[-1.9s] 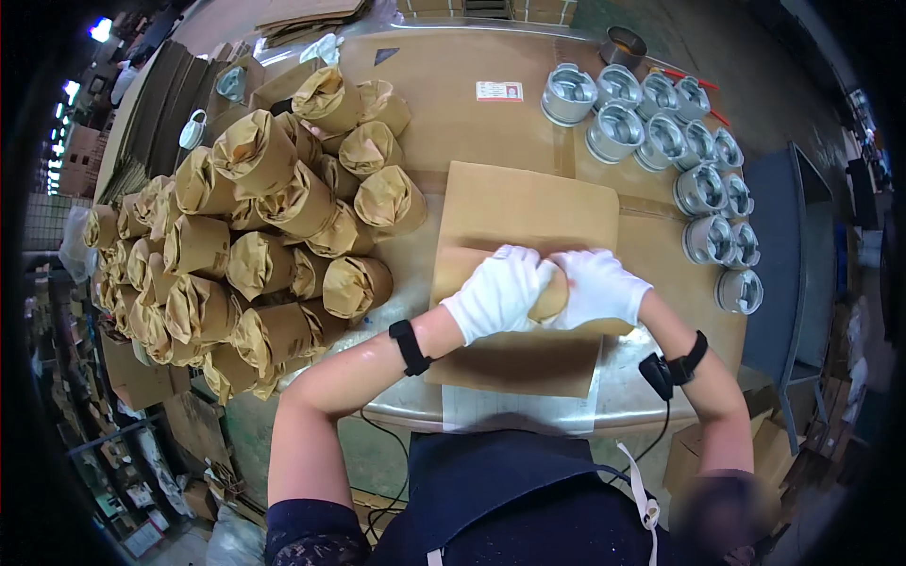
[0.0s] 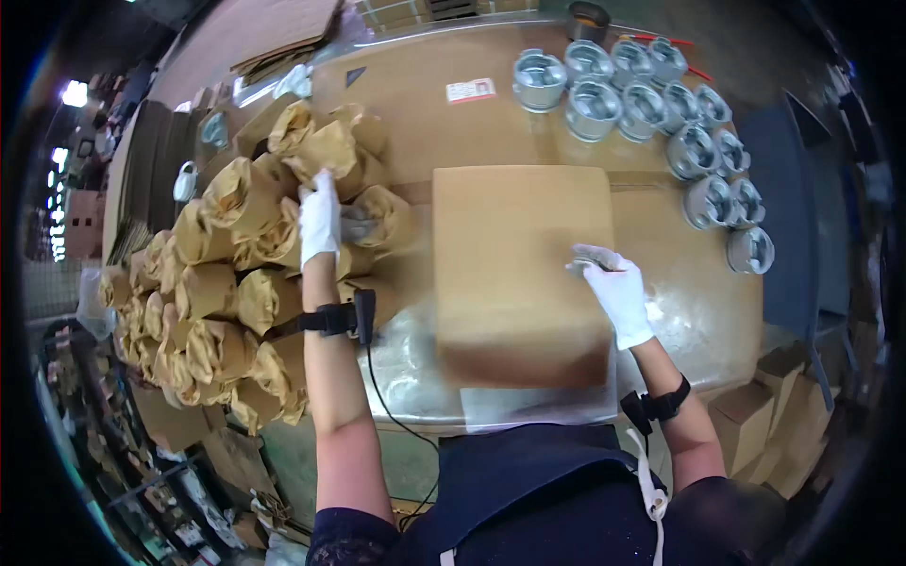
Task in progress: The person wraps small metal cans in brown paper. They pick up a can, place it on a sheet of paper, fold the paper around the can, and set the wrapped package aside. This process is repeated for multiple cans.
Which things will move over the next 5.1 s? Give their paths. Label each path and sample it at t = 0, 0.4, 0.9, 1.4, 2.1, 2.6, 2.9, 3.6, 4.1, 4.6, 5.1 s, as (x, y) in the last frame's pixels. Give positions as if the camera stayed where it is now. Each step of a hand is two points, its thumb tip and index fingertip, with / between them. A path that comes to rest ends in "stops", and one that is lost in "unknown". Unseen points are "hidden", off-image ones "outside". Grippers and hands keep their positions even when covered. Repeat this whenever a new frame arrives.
small metal can: (708, 201) (715, 205) (613, 273) (541, 260) (553, 221) (558, 225) (526, 224) (335, 278) (338, 290) stops
small metal can: (750, 250) (750, 250) (750, 250) (750, 250) (750, 250) (750, 250) (750, 250) (750, 250) (750, 250) (755, 258) (680, 285)
brown paper sheet: (521, 276) (521, 276) (533, 272) (544, 251) (548, 223) (550, 228) (523, 226) (336, 277) (338, 290) stops
left hand: (348, 186)/(318, 178) (523, 370)/(539, 337) (525, 376)/(530, 367) (531, 226)/(525, 214) (519, 230)/(513, 204) (535, 213)/(531, 208) (516, 228)/(485, 216) (309, 295)/(309, 289) (534, 374)/(550, 355) (529, 358)/(544, 344) (553, 365)/(567, 349)
right hand: (585, 265)/(575, 250) (711, 206)/(732, 208) (611, 266)/(605, 254) (553, 282)/(562, 241) (554, 245)/(572, 186) (574, 253)/(578, 201) (560, 238)/(564, 216) (568, 277)/(557, 267) (610, 252)/(621, 240) (749, 272)/(767, 265) (678, 261)/(681, 260)

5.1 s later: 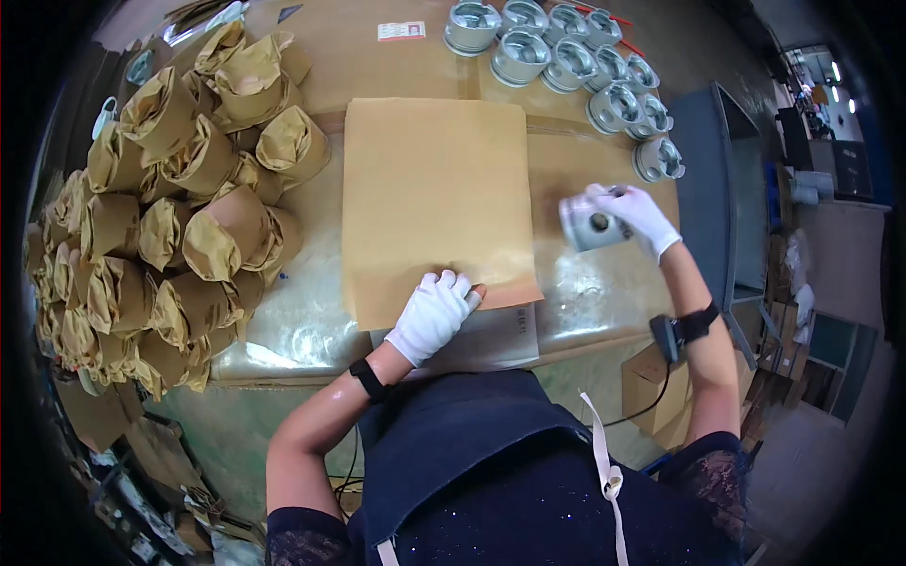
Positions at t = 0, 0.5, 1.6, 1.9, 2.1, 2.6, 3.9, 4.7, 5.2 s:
small metal can: (593, 222) (472, 207) (467, 137) (463, 144) (444, 142) (370, 292) (234, 356) stops
small metal can: (658, 160) (658, 160) (658, 160) (658, 160) (658, 160) (658, 160) (658, 160) (471, 241) (448, 171)
brown paper sheet: (439, 209) (434, 187) (454, 143) (456, 150) (437, 147) (371, 291) (234, 356) stops
brown paper sheet: hidden hidden hidden hidden hidden (437, 199) (437, 199) (435, 203) (447, 177)
left hand: (463, 308)/(477, 291) (439, 213)/(445, 195) (402, 123)/(386, 91) (442, 123)/(434, 130) (419, 139)/(392, 131) (353, 295)/(344, 272) (447, 312)/(457, 290) (432, 319)/(437, 303) (449, 155)/(445, 130)
right hand: (591, 198)/(592, 200) (498, 185)/(521, 190) (466, 173)/(489, 110) (494, 177)/(497, 122) (484, 159)/(483, 137) (438, 234)/(418, 227) (654, 198)/(656, 206) (470, 234)/(466, 240) (461, 200)/(472, 152)

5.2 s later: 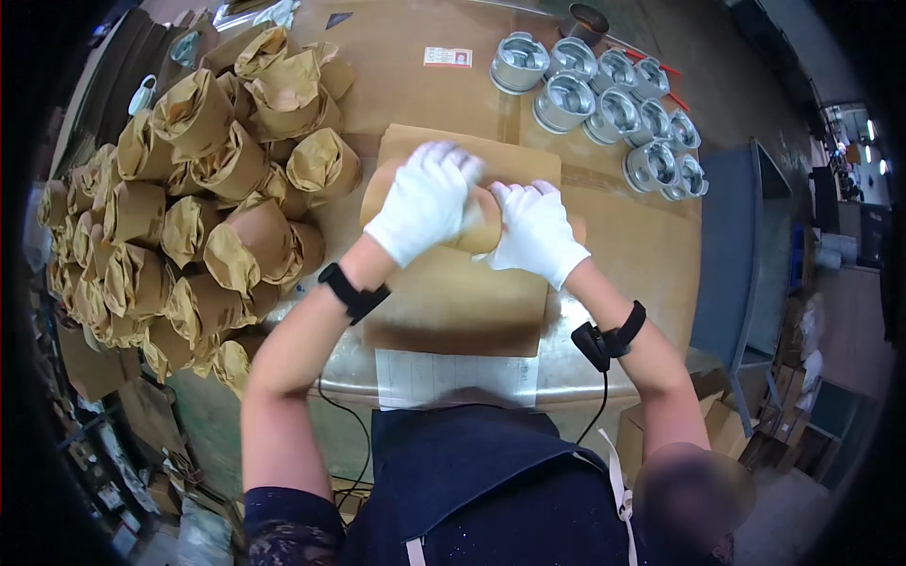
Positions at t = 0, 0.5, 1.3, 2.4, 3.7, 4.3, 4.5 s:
small metal can: (471, 219) (493, 184) (484, 189) (170, 222) stops
small metal can: (650, 166) (650, 166) (650, 166) (650, 166) (474, 214) (485, 188) (492, 186)
brown paper sheet: (471, 219) (489, 187) (485, 191) (170, 222) stops
brown paper sheet: hidden hidden hidden (464, 242) (474, 214) (484, 189) (488, 187)
left hand: (475, 201)/(474, 174) (467, 202)/(459, 164) (481, 202)/(436, 188) (150, 271)/(136, 252) (465, 208)/(462, 181) (465, 197)/(452, 166) (441, 171)/(442, 156)
right hand: (481, 246)/(499, 198) (492, 217)/(520, 148) (521, 209)/(523, 181) (612, 167)/(614, 163) (477, 249)/(490, 200) (488, 219)/(510, 149) (494, 220)/(519, 157)

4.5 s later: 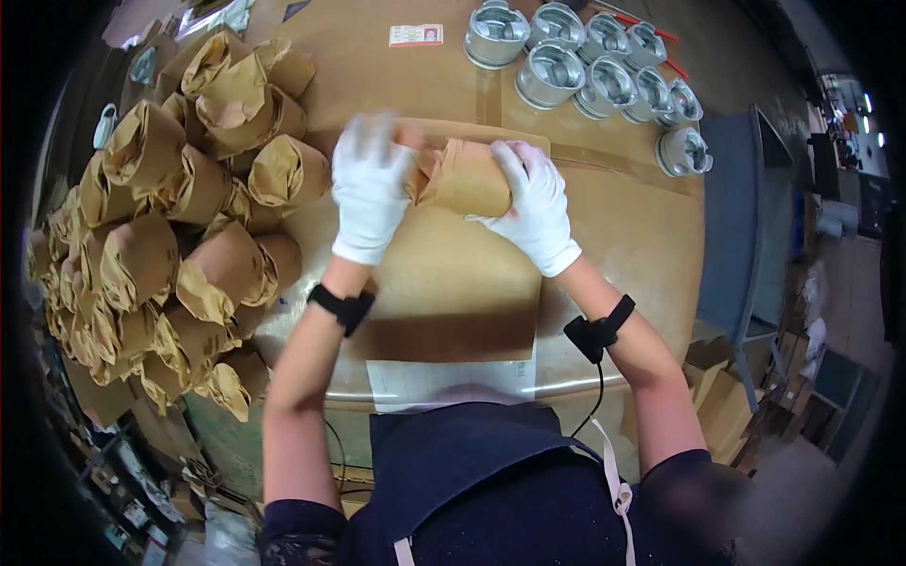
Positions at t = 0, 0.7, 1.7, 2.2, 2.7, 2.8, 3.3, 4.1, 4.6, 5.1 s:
small metal can: (469, 178) (412, 201) (270, 337) stops
small metal can: (684, 151) (684, 151) (685, 151) (635, 167) (458, 286) (453, 262) (473, 225) (481, 191) (420, 195) (250, 165)
brown paper sheet: (464, 178) (414, 200) (270, 337) stops
brown paper sheet: hidden hidden (444, 240) (439, 242) (435, 227) (438, 209) (477, 221) (489, 188) (428, 190) (254, 163)
left hand: (411, 165)/(411, 149) (425, 215)/(369, 182) (445, 364)/(456, 346) (448, 356)/(452, 346) (440, 302)/(443, 279) (440, 250)/(438, 229) (471, 239)/(452, 189) (486, 177)/(447, 139) (441, 195)/(394, 166) (244, 181)/(248, 189)
right hand: (476, 213)/(496, 143) (446, 262)/(435, 213) (657, 167)/(673, 159) (633, 171)/(637, 164) (476, 261)/(504, 269) (472, 252)/(510, 237) (490, 258)/(493, 189) (499, 222)/(511, 157) (454, 242)/(447, 196) (504, 218)/(488, 206)

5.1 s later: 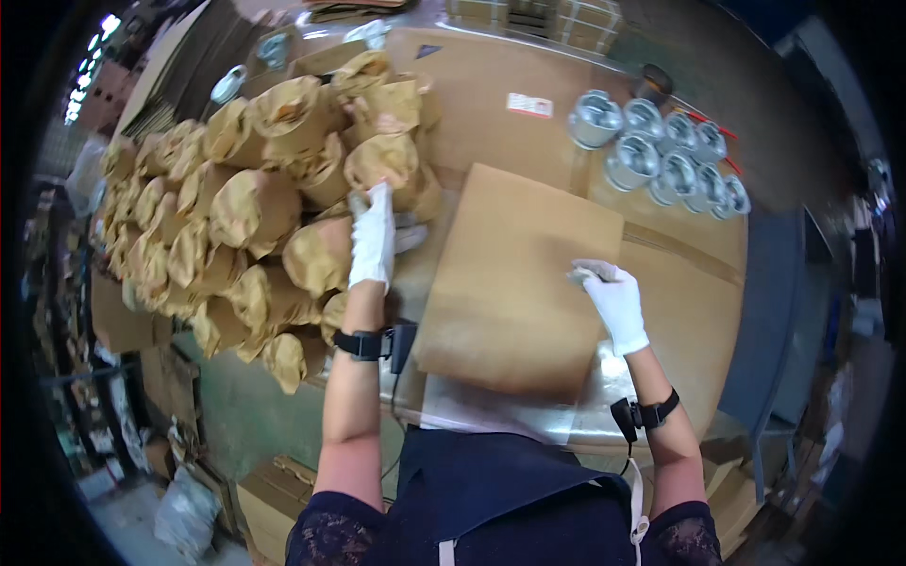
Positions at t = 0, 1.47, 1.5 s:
small metal can: (631, 161) (558, 282) (557, 280)
brown paper sheet: (518, 280) (539, 250) (546, 260)
left hand: (381, 181)/(372, 190) (535, 277)/(535, 265) (535, 265)/(534, 254)
right hand: (583, 274)/(572, 262) (566, 292)/(585, 266) (560, 289)/(580, 258)

